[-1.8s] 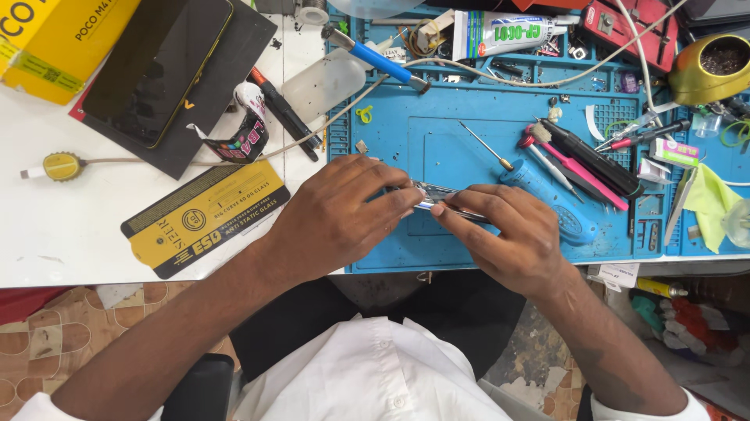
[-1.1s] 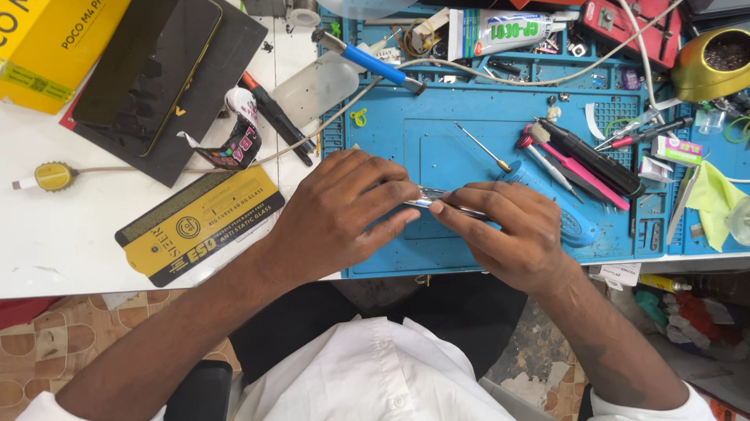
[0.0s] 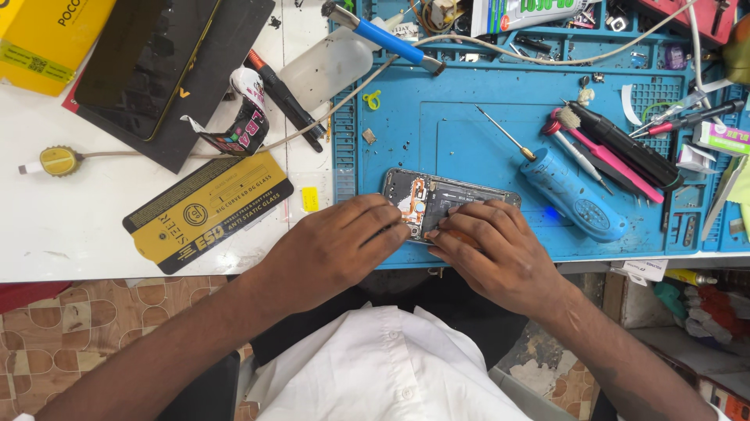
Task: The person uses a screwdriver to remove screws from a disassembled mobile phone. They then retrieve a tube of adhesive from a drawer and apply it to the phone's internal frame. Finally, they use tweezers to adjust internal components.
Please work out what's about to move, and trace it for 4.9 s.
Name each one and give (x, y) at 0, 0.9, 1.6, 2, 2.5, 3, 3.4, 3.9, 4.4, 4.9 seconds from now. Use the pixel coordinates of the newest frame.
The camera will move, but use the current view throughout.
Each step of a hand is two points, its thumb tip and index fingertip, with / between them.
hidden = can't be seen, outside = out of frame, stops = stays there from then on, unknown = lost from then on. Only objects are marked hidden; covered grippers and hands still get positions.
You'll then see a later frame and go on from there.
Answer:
left hand: (381, 251)/(403, 226) (376, 254)/(386, 232) (382, 255)/(392, 240) (384, 259)/(398, 242) (388, 257)/(406, 240) (394, 256)/(403, 235) (410, 270)/(409, 234) (407, 281)/(405, 237) (403, 290)/(408, 246) (408, 298)/(414, 258)
right hand: (438, 253)/(437, 234) (416, 250)/(412, 235) (421, 262)/(412, 239) (428, 265)/(414, 242) (524, 240)/(522, 224) (659, 221)/(672, 213) (720, 202)/(720, 200) (693, 209)/(688, 210) (473, 326)/(471, 299) (419, 303)/(423, 259)

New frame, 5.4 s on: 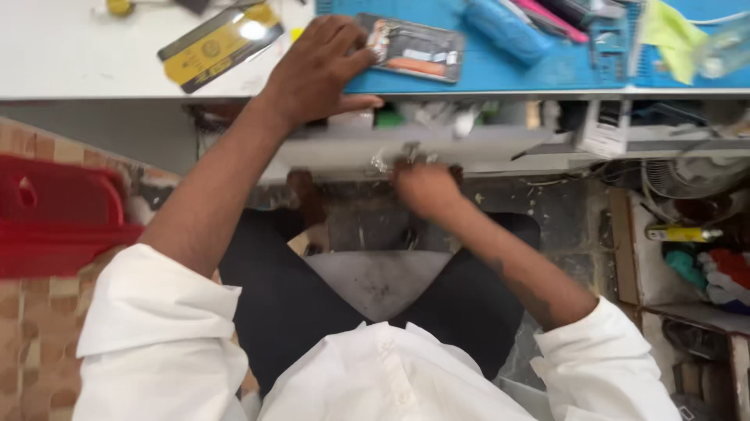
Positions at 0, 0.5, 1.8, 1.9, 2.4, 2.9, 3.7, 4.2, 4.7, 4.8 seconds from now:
grey wooden drawer: (398, 143) (414, 219) (411, 206) stops
pink and black LB450 carton: hidden hidden hidden hidden hidden hidden hidden (306, 178) (366, 237) (381, 250)
lime green cleaning cloth: hidden (403, 207) (459, 223) (465, 229) (448, 187) stops
red and yellow plastic packet: hidden (397, 168) (428, 198) (429, 207) (395, 174) (405, 158) stops
grey plastic pouch: hidden (340, 144) (407, 165) (409, 171) (351, 172) hidden hidden hidden hidden hidden
white paper slip: hidden (343, 235) (343, 235) (343, 235) (348, 213) (357, 199) stops
left hand: (376, 111)/(366, 66) (372, 113)/(365, 69) (367, 120)/(359, 76) (366, 120)/(358, 77) (364, 116)/(356, 69) (364, 116)/(353, 64) (317, 186)/(309, 157) (311, 200)/(307, 191) (387, 245)/(378, 198) (397, 256)/(401, 210)
right hand: (400, 190)/(402, 187) (432, 349)/(411, 314) (441, 214)/(437, 182) (442, 219)/(440, 188) (366, 199)/(351, 173) (314, 179)/(303, 143) (323, 156)/(308, 122) (311, 161)/(294, 134) (413, 258)/(391, 213) (435, 275)/(418, 231)

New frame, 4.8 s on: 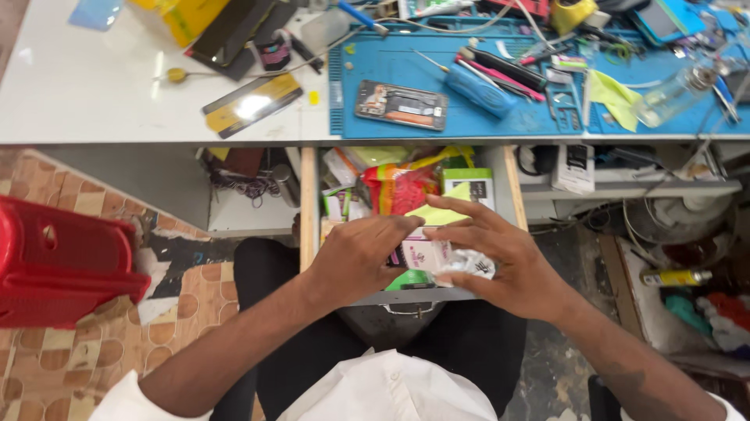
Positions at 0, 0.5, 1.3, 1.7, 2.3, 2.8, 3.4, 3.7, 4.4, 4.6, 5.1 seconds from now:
pink and black LB450 carton: (398, 254) (410, 268) (401, 270) (415, 266) (407, 268) (399, 272) (398, 287) (395, 275) (402, 277) (400, 267) (320, 176)
LB450 adhesive tube: hidden hidden hidden hidden hidden hidden hidden hidden hidden (479, 252) (570, 217)
left hand: (411, 266)/(416, 221) (413, 280)/(431, 241) (429, 291)/(441, 247) (441, 295)/(451, 240) (449, 294)/(437, 243) (446, 295)/(429, 244) (442, 316)/(428, 270) (440, 303)/(424, 256) (442, 294)/(447, 246) (439, 288)/(436, 233) (326, 193)/(292, 149)
right hand: (445, 274)/(431, 233) (471, 275)/(458, 248) (481, 267)/(464, 251) (479, 285)/(489, 268) (468, 283)/(479, 275) (465, 283)/(458, 263) (464, 294)/(454, 274) (467, 286)/(458, 272) (466, 285)/(451, 280) (486, 259)/(480, 253) (634, 184)/(613, 189)

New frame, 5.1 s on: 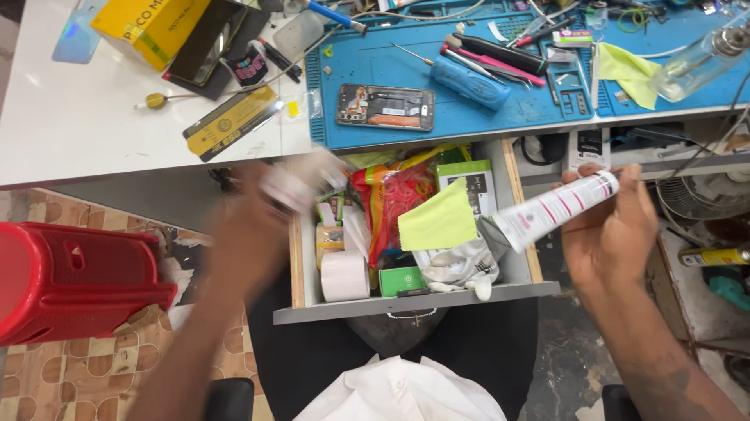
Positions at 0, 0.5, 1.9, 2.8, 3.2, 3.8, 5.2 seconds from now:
grey wooden drawer: (408, 234) (409, 227) (399, 163) stops
pink and black LB450 carton: (293, 187) (83, 151) (124, 151) stops
LB450 adhesive tube: (555, 209) (547, 291) (405, 272) (352, 165) (363, 153) (467, 77) (416, 97)
small black tube cap: hidden hidden (454, 256) (410, 105) (395, 52) stops
left hand: (298, 205)/(259, 164) (188, 119)/(127, 79) (403, 292)/(395, 275) (363, 182)/(349, 176) (376, 161)/(365, 153) (358, 155)/(350, 117) (355, 144)/(352, 116)
right hand: (621, 170)/(600, 176) (452, 307)/(442, 264) (453, 263)/(445, 239) (389, 54)/(377, 39) (388, 145)/(357, 119) (437, 96)/(442, 80) (392, 111)/(394, 103)

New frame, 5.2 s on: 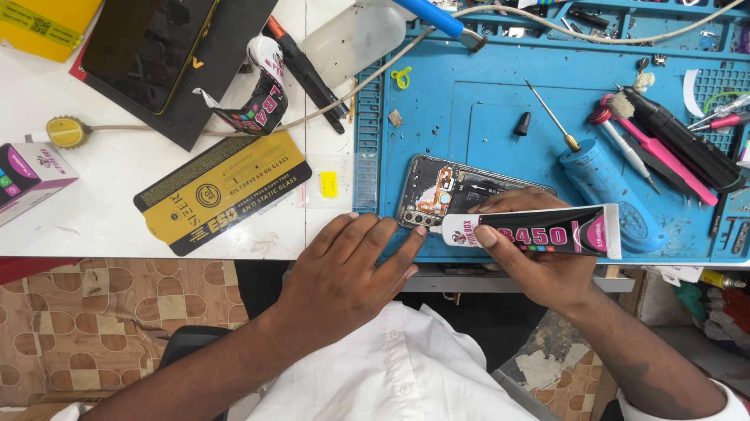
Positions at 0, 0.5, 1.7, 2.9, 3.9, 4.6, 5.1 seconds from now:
LB450 adhesive tube: (531, 232) (529, 234) (599, 213) (538, 245) (527, 251) (603, 226) (600, 228)
left hand: (410, 273)/(417, 230) (410, 274)/(422, 238) (402, 264)/(426, 233) (402, 263)/(417, 231) (411, 273)/(414, 232) (400, 259)/(421, 233) (397, 261)/(422, 235)
right hand: (482, 230)/(489, 218) (478, 229)/(486, 216) (560, 210)/(562, 200) (487, 243)/(494, 222) (475, 248)/(488, 221) (548, 220)/(559, 206) (556, 228)/(561, 212)

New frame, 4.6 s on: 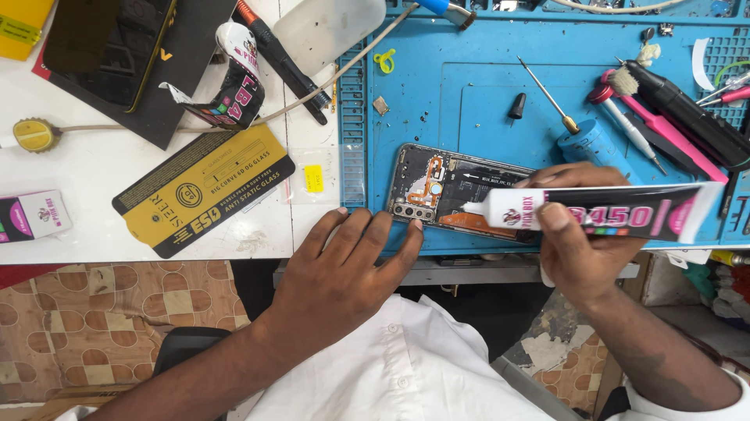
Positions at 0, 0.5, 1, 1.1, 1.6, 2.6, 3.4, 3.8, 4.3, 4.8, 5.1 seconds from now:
LB450 adhesive tube: (601, 212) (598, 214) (596, 212) (602, 207) (602, 210) (729, 115) outside outside (738, 182) outside outside
small black tube cap: (517, 106) (517, 106) (517, 106) (517, 106) (517, 106) (517, 106) (517, 106) (517, 106) (517, 106) (536, 150) (549, 181)
left hand: (390, 254)/(411, 226) (387, 256)/(412, 228) (384, 263)/(414, 234) (383, 265)/(414, 236) (382, 269)/(412, 240) (379, 273)/(407, 243) (399, 278)/(400, 233) (399, 278)/(385, 252) (450, 231)/(424, 218) (532, 146)/(560, 131) (578, 229)/(592, 203)
right hand: (544, 207)/(555, 192) (552, 216)/(558, 198) (548, 212)/(560, 192) (555, 207)/(563, 193) (563, 205)/(566, 188) (637, 99)/(631, 75) (686, 182)/outside (655, 192)/(707, 154) (627, 173)/(707, 148) (691, 226)/outside (706, 260)/outside

